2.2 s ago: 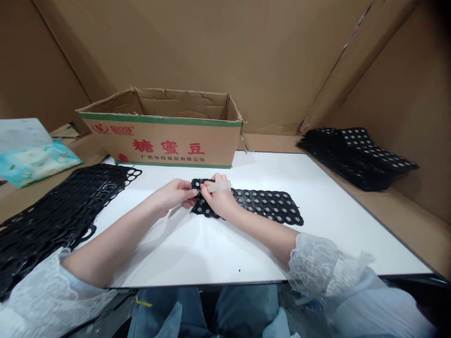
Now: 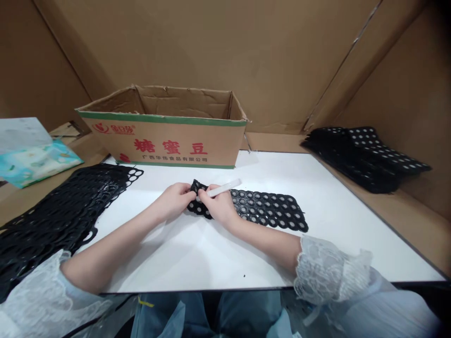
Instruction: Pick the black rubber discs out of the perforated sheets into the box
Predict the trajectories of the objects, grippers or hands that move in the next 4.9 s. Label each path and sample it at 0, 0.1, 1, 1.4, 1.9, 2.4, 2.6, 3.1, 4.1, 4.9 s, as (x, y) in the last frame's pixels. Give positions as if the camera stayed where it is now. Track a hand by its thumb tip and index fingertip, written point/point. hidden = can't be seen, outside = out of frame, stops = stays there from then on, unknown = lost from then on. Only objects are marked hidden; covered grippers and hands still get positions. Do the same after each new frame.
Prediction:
slim white stick tool: (221, 189) (220, 189) (218, 192) (215, 195) (222, 193) (224, 189) (220, 195) (229, 186) (221, 185) (235, 179)
left hand: (195, 196)/(193, 202) (195, 196)/(193, 201) (197, 205)/(183, 212) (192, 205)/(181, 211) (202, 208)/(190, 219) (202, 201)/(194, 209) (202, 202)/(193, 209) (202, 201)/(191, 209) (201, 196)/(198, 201) (203, 189)/(204, 188)
right hand: (201, 190)/(207, 200) (201, 190)/(207, 200) (201, 194)/(206, 206) (200, 195)/(207, 205) (207, 198)/(214, 208) (209, 195)/(213, 205) (207, 196)/(211, 206) (215, 187)/(214, 199) (209, 186)/(212, 199) (221, 178)/(222, 191)

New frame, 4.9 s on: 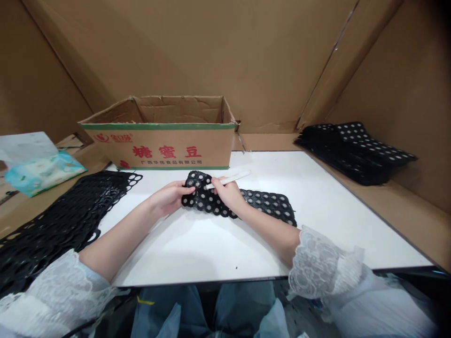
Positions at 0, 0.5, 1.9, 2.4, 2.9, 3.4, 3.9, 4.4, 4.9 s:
black perforated rubber sheet: (237, 202) (235, 202) (230, 203) (231, 199) (228, 201) (228, 201) (228, 193) (226, 198) (225, 197)
slim white stick tool: (228, 179) (229, 180) (225, 182) (223, 179) (224, 181) (220, 188) (218, 187) (223, 186) (221, 193)
left hand: (197, 190)/(199, 189) (189, 182)/(193, 172) (201, 192)/(203, 196) (202, 190)/(199, 192) (195, 201)/(193, 199) (198, 200)/(192, 200) (200, 195)/(199, 196) (194, 206)/(198, 205) (194, 209)/(198, 207)
right hand: (214, 179)/(216, 191) (215, 176)/(217, 190) (209, 183)/(212, 194) (207, 180)/(211, 191) (206, 184)/(213, 198) (203, 189)/(212, 202) (201, 185)/(207, 194) (206, 188)/(209, 201) (203, 194)/(209, 199)

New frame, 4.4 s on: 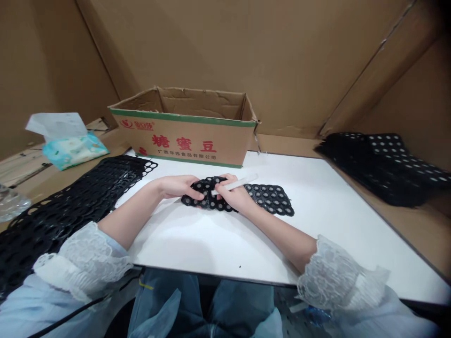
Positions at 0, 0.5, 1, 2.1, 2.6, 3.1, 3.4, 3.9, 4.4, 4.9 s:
black perforated rubber sheet: (237, 196) (236, 195) (238, 193) (233, 195) (233, 196) (233, 195) (233, 195) (233, 193) (229, 190) (229, 191)
slim white stick tool: (235, 184) (233, 191) (224, 193) (237, 183) (236, 186) (234, 185) (235, 186) (235, 192) (236, 185) (234, 185)
left hand: (205, 200)/(209, 199) (204, 203)/(208, 201) (207, 199)/(208, 196) (213, 191)/(208, 193) (215, 190)/(212, 192) (213, 191)/(210, 189) (208, 198)/(204, 198) (212, 195)/(208, 196) (211, 192)/(211, 192) (209, 196)/(209, 191)
right hand: (218, 184)/(219, 197) (215, 189)/(220, 195) (210, 191)/(217, 202) (219, 182)/(221, 195) (216, 182)/(219, 192) (215, 186)/(220, 199) stops

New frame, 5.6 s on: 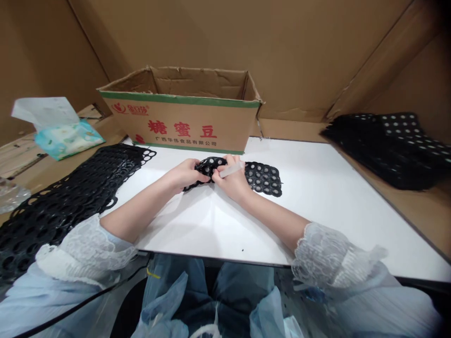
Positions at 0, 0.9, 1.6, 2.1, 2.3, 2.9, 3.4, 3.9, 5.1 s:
slim white stick tool: (230, 169) (231, 168) (228, 163) (246, 155) (239, 157) (231, 155) (228, 155) (227, 153) (238, 155)
left hand: (212, 180)/(210, 172) (211, 180)/(210, 175) (207, 174)/(203, 160) (208, 179)/(208, 169) (205, 177)/(204, 173) (204, 173)/(202, 173) (204, 176)/(202, 175) (204, 175)/(201, 177) (212, 179)/(209, 176)
right hand: (215, 171)/(218, 180) (214, 169)/(217, 181) (213, 169)/(219, 176) (225, 155)/(228, 164) (222, 160)/(226, 163) (218, 160)/(225, 155) (218, 162)/(224, 157) (217, 164)/(220, 157) (226, 165)/(231, 161)

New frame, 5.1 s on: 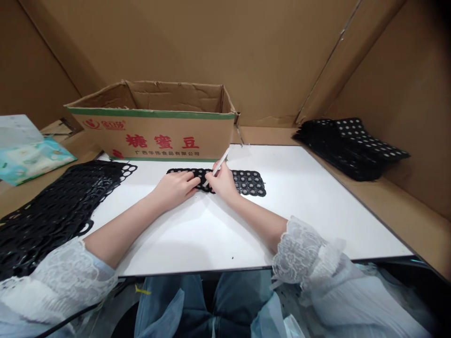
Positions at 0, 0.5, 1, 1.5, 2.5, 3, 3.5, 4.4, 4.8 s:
slim white stick tool: (220, 163) (212, 164) (222, 162) (218, 165) (218, 166) (217, 165) (217, 162) (220, 165) (224, 173)
left hand: (196, 188)/(193, 186) (195, 187)/(192, 190) (196, 186)/(195, 182) (195, 190)/(193, 187) (196, 190)/(197, 181) (193, 191)/(196, 184) (187, 189)/(193, 183) (201, 190)/(200, 179) (197, 185)/(199, 179)
right hand: (209, 173)/(214, 169) (207, 176)/(207, 170) (212, 169)/(216, 165) (209, 173)/(213, 169) (209, 172)/(212, 168) (208, 171)/(213, 166) (207, 170)/(211, 166) (214, 168)/(216, 164) (211, 178)/(216, 178)

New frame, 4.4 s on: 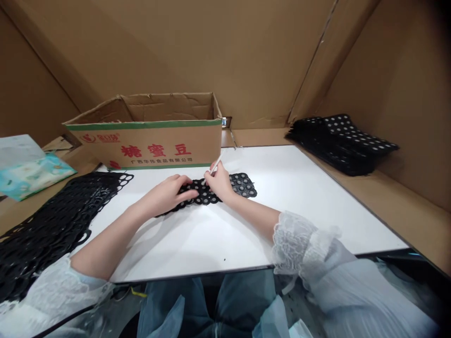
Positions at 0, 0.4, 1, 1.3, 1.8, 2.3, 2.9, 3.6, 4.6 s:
slim white stick tool: (214, 169) (217, 177) (218, 183) (219, 177) (219, 177) (216, 183) (216, 188) (218, 180) (217, 179)
left hand: (195, 195)/(194, 183) (192, 190)/(194, 184) (195, 191)/(194, 192) (197, 190)/(198, 191) (197, 188)/(197, 190) (193, 199)/(188, 199) (196, 194)/(193, 196) stops
right hand: (208, 172)/(210, 169) (204, 182)/(210, 182) (204, 185)/(210, 192) (206, 181)/(208, 190) (205, 181)/(208, 190) (202, 189)/(207, 195) (199, 188)/(205, 195) (205, 185)/(207, 194) (203, 183)/(205, 194)

